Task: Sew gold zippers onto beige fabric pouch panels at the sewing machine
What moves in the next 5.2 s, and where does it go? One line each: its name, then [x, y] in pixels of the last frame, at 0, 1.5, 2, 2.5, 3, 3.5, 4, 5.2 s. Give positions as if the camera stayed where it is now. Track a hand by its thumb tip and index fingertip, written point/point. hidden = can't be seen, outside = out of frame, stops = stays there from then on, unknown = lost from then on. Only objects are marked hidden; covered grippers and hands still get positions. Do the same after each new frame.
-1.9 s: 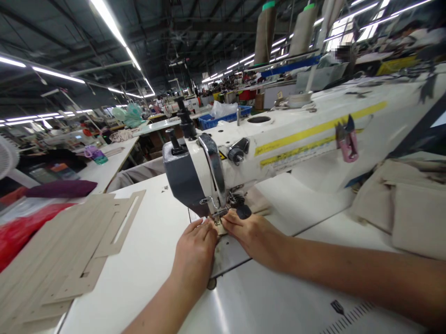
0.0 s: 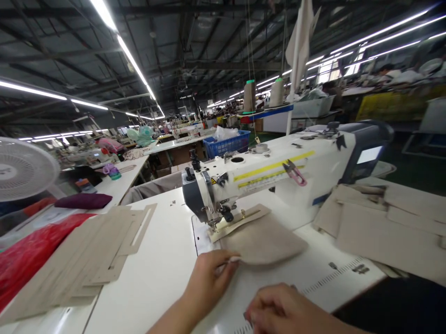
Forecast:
beige pouch panel with gold zipper: [252, 232] [253, 242] [256, 240] [254, 238] [254, 239] [252, 233] [250, 233] [253, 243]
left hand: [236, 260]/[243, 259] [247, 286]/[255, 262] [225, 255]/[232, 250] [210, 233]/[214, 234] [210, 238]/[216, 237] [211, 229]/[211, 233] [216, 230]/[213, 234] [216, 232]/[213, 231]

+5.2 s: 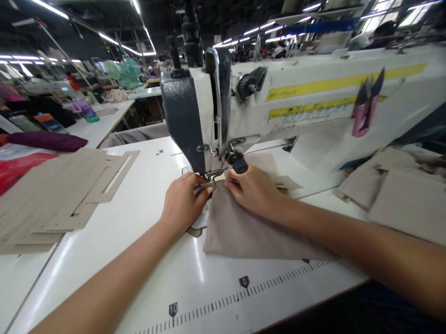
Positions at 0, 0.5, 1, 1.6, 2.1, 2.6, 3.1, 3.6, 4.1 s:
left hand: [208, 188]/[205, 187] [206, 188]/[207, 187] [207, 189]/[207, 188] [205, 193]/[207, 192] [200, 200]/[211, 196] [199, 201]/[210, 199] [207, 199]/[212, 196] [208, 196]/[211, 194] [207, 195]/[210, 192]
right hand: [226, 183]/[231, 188] [225, 184]/[230, 188] [226, 183]/[229, 187] [224, 191]/[221, 191] [218, 222]/[207, 214] [222, 201]/[212, 199] [225, 193]/[218, 194] stops

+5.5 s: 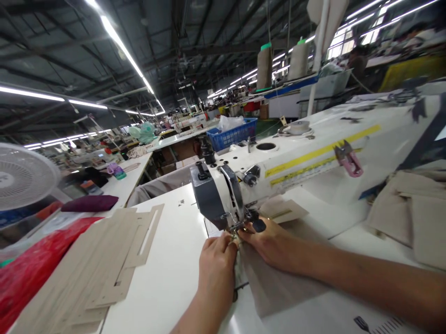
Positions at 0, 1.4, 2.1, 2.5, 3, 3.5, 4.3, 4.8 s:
beige pouch panel with gold zipper: [275, 249] [276, 282] [265, 287] [273, 286] [270, 281] [262, 282] [264, 290] [262, 287]
left hand: [233, 243]/[241, 245] [229, 257]/[237, 255] [240, 264]/[242, 248] [242, 266]/[244, 248] [241, 264]/[242, 247] [236, 263]/[240, 249] [236, 259]/[239, 250] [237, 258]/[240, 251]
right hand: [250, 238]/[242, 243] [248, 241]/[250, 246] [252, 251]/[246, 255] [253, 249]/[243, 246] [252, 247]/[242, 248] [250, 252]/[237, 242] [251, 250]/[239, 238] [250, 249]/[239, 239]

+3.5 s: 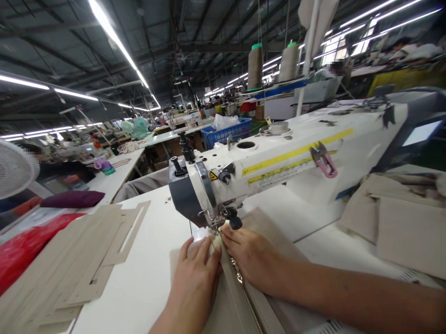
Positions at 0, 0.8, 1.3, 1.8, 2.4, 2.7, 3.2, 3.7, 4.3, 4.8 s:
beige pouch panel with gold zipper: [238, 280] [239, 288] [238, 284] [236, 280] outside outside hidden hidden hidden outside
left hand: [214, 261]/[220, 248] [214, 257]/[220, 249] [216, 257]/[220, 250] [214, 256]/[220, 248] outside/[240, 315] [222, 301]/[210, 259] unknown
right hand: [230, 251]/[218, 241] [230, 249]/[220, 237] [230, 248]/[220, 237] [228, 250]/[219, 239] [251, 303]/[238, 269] [254, 292]/[236, 256] outside unknown

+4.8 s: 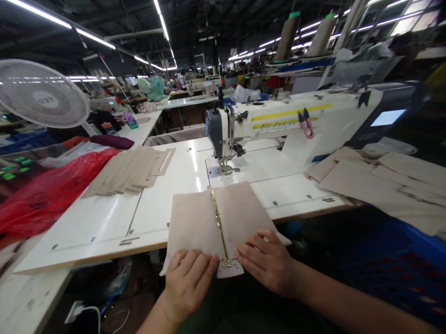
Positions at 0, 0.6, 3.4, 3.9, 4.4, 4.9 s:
beige pouch panel with gold zipper: hidden hidden hidden outside [251, 189] [251, 201]
right hand: [244, 259]/[240, 261] [241, 256]/[233, 260] [361, 178]/[354, 181] outside [237, 220]/[243, 223] [261, 200]/[256, 201]

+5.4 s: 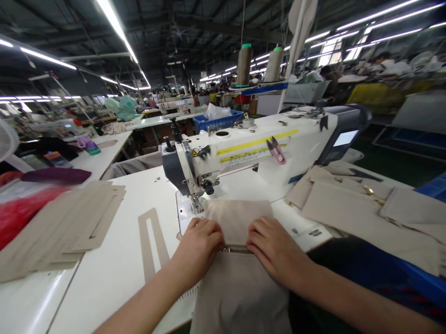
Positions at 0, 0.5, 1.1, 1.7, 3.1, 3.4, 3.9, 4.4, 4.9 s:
beige pouch panel with gold zipper: [238, 260] [253, 277] [246, 268] [243, 253] [234, 235] [233, 235] [235, 245] [231, 234] [231, 235]
beige slotted zipper facing strip: [153, 245] [153, 245] [153, 245] [153, 245] [174, 300] [173, 284] [212, 263] [210, 250] [205, 249]
left hand: [221, 240]/[223, 246] [216, 289]/[220, 278] [215, 282]/[218, 239] [225, 278]/[215, 229] outside/[180, 289] [156, 269]/[172, 248] [193, 236]/[203, 226] [193, 241]/[201, 223] [190, 239]/[203, 222]
right hand: [249, 240]/[250, 247] [219, 226]/[224, 224] [249, 214]/[255, 221] [250, 200]/[250, 202] [213, 241]/[206, 221] [215, 232]/[204, 220] [216, 240]/[202, 225] [210, 238]/[197, 219] [210, 242]/[204, 218]

